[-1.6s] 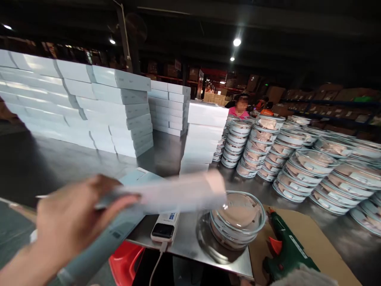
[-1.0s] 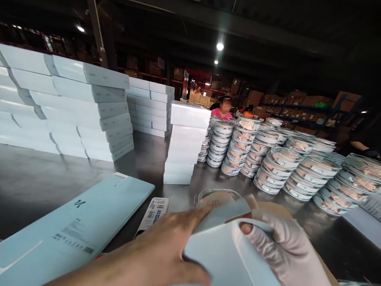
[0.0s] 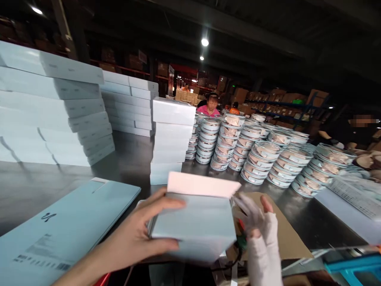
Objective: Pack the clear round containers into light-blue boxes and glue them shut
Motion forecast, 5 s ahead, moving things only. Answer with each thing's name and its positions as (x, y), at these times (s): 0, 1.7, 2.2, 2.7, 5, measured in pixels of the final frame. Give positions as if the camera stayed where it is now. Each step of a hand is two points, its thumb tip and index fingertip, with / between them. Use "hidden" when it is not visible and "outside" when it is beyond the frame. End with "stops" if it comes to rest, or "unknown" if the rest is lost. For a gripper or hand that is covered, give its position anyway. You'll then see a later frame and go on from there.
light-blue box: (196, 222) (210, 217) (200, 220) (192, 224) (208, 222)
green glue gun: (240, 234) hidden hidden hidden (266, 235)
left hand: (174, 239)/(179, 206) (201, 235)/(206, 205) (185, 228)/(188, 200) (165, 237)/(174, 208) (185, 213)/(197, 211)

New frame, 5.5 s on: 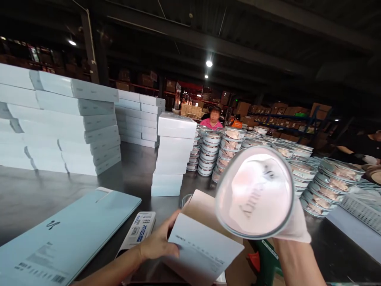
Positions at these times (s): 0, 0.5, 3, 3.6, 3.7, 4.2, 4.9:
light-blue box: (202, 242) (195, 236) (191, 238) (187, 242) (188, 243) (211, 213) (171, 104)
green glue gun: (267, 258) (267, 258) (257, 244) (226, 216) stops
left hand: (176, 258)/(192, 218) (166, 254)/(175, 208) (170, 253)/(183, 225) (172, 247)/(174, 223) (173, 248)/(182, 238) (161, 208)/(163, 185) unknown

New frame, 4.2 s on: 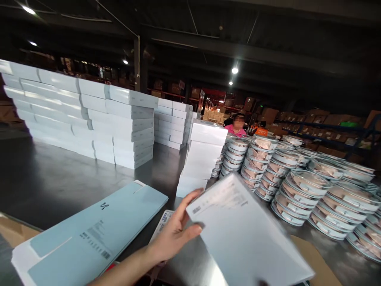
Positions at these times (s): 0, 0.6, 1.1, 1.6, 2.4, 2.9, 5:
light-blue box: (247, 234) (212, 116) (183, 111) stops
light-blue box: (101, 230) (101, 230) (101, 230) (101, 230) (153, 225) (222, 222) (232, 234)
stack of light-blue boxes: (201, 159) (201, 159) (203, 163) (184, 153) (176, 152) stops
right hand: (253, 234)/(258, 214) (219, 115)/(228, 100) (199, 178)/(201, 176) (182, 170)/(185, 168) (193, 216)/(187, 212) (268, 222)/(286, 198) unknown

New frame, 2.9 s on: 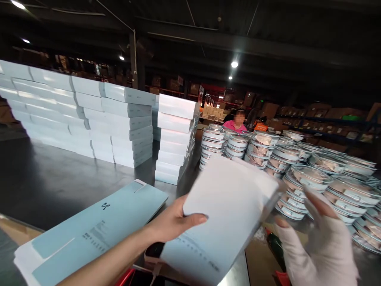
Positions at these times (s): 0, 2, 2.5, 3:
light-blue box: (221, 218) (232, 230) (217, 233) outside
green glue gun: (276, 248) hidden hidden (296, 285)
left hand: (208, 222)/(213, 213) (221, 243)/(229, 217) (211, 234)/(213, 209) outside/(203, 257)

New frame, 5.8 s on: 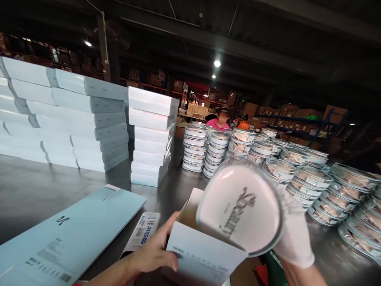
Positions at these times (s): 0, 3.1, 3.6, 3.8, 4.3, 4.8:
light-blue box: (202, 250) (201, 247) (201, 249) (202, 246) (198, 201) (175, 175)
left hand: (184, 272)/(192, 218) (185, 259)/(196, 229) (188, 258)/(195, 249) (189, 251)/(193, 241) (151, 198)/(151, 185) (72, 207)/(57, 217)
right hand: (264, 187)/(251, 187) (259, 256)/(266, 222) (217, 271)/(211, 246) (220, 260)/(223, 228) (200, 220)/(210, 201) (172, 188)/(173, 179)

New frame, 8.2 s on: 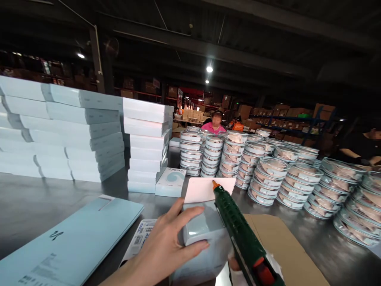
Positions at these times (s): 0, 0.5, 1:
light-blue box: (204, 230) (197, 234) (194, 235)
green glue gun: hidden (282, 237) (255, 261)
left hand: (201, 240)/(203, 210) (182, 232)/(185, 206) (177, 239)/(186, 214)

